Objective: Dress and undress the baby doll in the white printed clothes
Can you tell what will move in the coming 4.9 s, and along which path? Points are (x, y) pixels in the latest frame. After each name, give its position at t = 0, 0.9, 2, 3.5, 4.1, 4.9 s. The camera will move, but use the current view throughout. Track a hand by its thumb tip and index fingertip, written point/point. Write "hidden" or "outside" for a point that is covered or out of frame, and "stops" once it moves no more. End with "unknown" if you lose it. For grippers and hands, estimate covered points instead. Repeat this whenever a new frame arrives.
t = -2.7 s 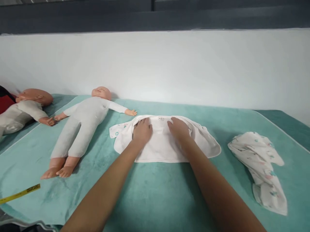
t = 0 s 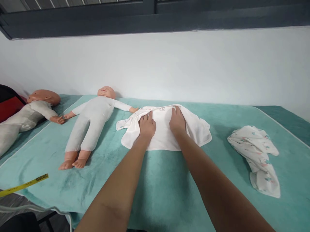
left hand: (152, 121)/(151, 111) (152, 120)/(151, 112) (154, 128)/(151, 122) (119, 131)/(120, 122) (120, 131)/(118, 123) (122, 130)/(123, 124)
right hand: (176, 117)/(173, 109) (164, 118)/(172, 109) (164, 128)/(168, 120) (201, 127)/(206, 128) (210, 115)/(212, 114) (187, 122)/(187, 117)

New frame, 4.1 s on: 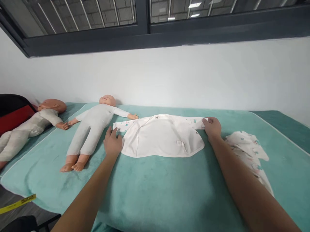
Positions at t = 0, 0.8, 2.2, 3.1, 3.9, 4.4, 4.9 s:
baby doll with white cloth body: (95, 121) (95, 121) (95, 121) (95, 121) (95, 121) (100, 120) (121, 118)
left hand: (118, 136)/(117, 129) (119, 135)/(121, 130) (120, 131)/(122, 128) (120, 132)/(122, 130) (106, 121)/(106, 115) (87, 115)/(97, 121) (103, 113)/(113, 112)
right hand: (204, 121)/(206, 119) (183, 127)/(183, 123) (136, 138)/(138, 129) (158, 137)/(164, 129) (131, 118)/(136, 114) unknown

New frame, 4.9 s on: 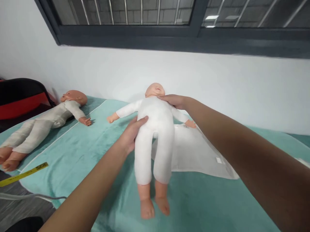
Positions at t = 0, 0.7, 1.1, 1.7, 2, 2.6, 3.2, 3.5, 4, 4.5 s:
white printed baby shirt: (194, 150) (194, 150) (183, 154) (179, 151) (180, 152) (180, 151) (183, 150) (181, 149) (211, 151) (187, 141)
baby doll with white cloth body: (156, 122) (205, 145) (207, 148) (210, 150) (211, 150) (208, 147) (208, 147) (205, 146) (190, 144) (192, 145)
left hand: (150, 117)/(153, 115) (205, 139)/(202, 138) (186, 139)/(189, 141) (168, 135)/(169, 130) (164, 131)/(163, 132) (162, 128)/(161, 127) (175, 129)/(173, 128) (176, 134)/(173, 137) (178, 128)/(177, 129) (176, 125)/(178, 122)
right hand: (157, 97)/(158, 103) (204, 120)/(202, 117) (187, 123)/(187, 115) (172, 128)/(170, 123) (170, 131)/(171, 128) (172, 131)/(176, 131) (214, 126)/(209, 126) (222, 131)/(223, 144) (203, 134)/(202, 137) (204, 132)/(203, 136)

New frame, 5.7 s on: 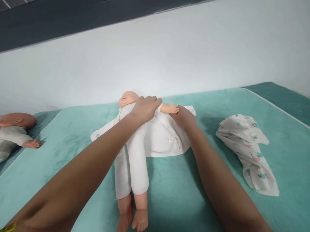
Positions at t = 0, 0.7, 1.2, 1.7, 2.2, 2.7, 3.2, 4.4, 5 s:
white printed baby shirt: (160, 134) (157, 129) (136, 128) (125, 136) (117, 141) (123, 142) (125, 142) (121, 144) (121, 144)
baby doll with white cloth body: (134, 134) (135, 134) (132, 138) (136, 143) stops
white printed baby pants: (246, 147) (246, 147) (246, 147) (246, 147) (246, 147) (246, 147) (246, 147) hidden (117, 184)
left hand: (149, 110)/(157, 108) (165, 118)/(161, 106) (148, 102)/(150, 104) (121, 124)/(123, 119) (116, 158)/(117, 152) (126, 153)/(130, 155) (131, 158)/(127, 145) (124, 158)/(124, 144) (103, 178)/(103, 159)
right hand: (169, 112)/(172, 114) (168, 101)/(168, 105) (137, 126)/(133, 116) (134, 129)/(129, 126) (150, 159)/(151, 145) (161, 151)/(161, 148) (168, 157)/(162, 148) unknown

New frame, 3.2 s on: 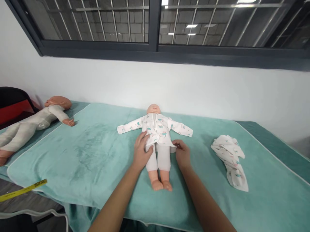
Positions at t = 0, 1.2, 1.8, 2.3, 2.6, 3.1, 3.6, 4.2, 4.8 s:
white printed baby pants: (230, 157) hidden (152, 151) (150, 149) (149, 135) (160, 162) (152, 154) (147, 163) (150, 161)
left hand: (151, 146)/(151, 135) (146, 144)/(147, 135) (142, 146)/(141, 136) (144, 143)/(147, 145) (150, 124)/(149, 119) (165, 131)/(170, 130) (151, 120)/(154, 116) (146, 126)/(150, 124) (150, 127)/(148, 122)

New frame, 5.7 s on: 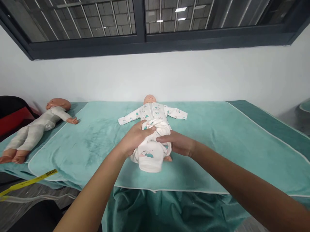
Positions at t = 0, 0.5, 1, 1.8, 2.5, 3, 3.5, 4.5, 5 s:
white printed baby pants: (152, 146) (164, 166) (166, 159) (163, 155) (163, 157) (160, 141) (159, 146) (152, 141) (152, 144)
left hand: (158, 129)/(158, 126) (163, 156)/(166, 152) (165, 146)/(165, 144) (167, 143)/(167, 139) (163, 150)/(163, 147) (155, 129)/(154, 127) (158, 143)/(156, 143) (149, 123)/(149, 125) (150, 125)/(154, 127)
right hand: (157, 140)/(155, 149) (171, 156)/(169, 154) (170, 151)/(166, 148) (171, 140)/(169, 140) (173, 140)/(169, 140) (169, 132)/(169, 135) (172, 137)/(168, 133) (159, 131)/(154, 128) (151, 136)/(148, 133)

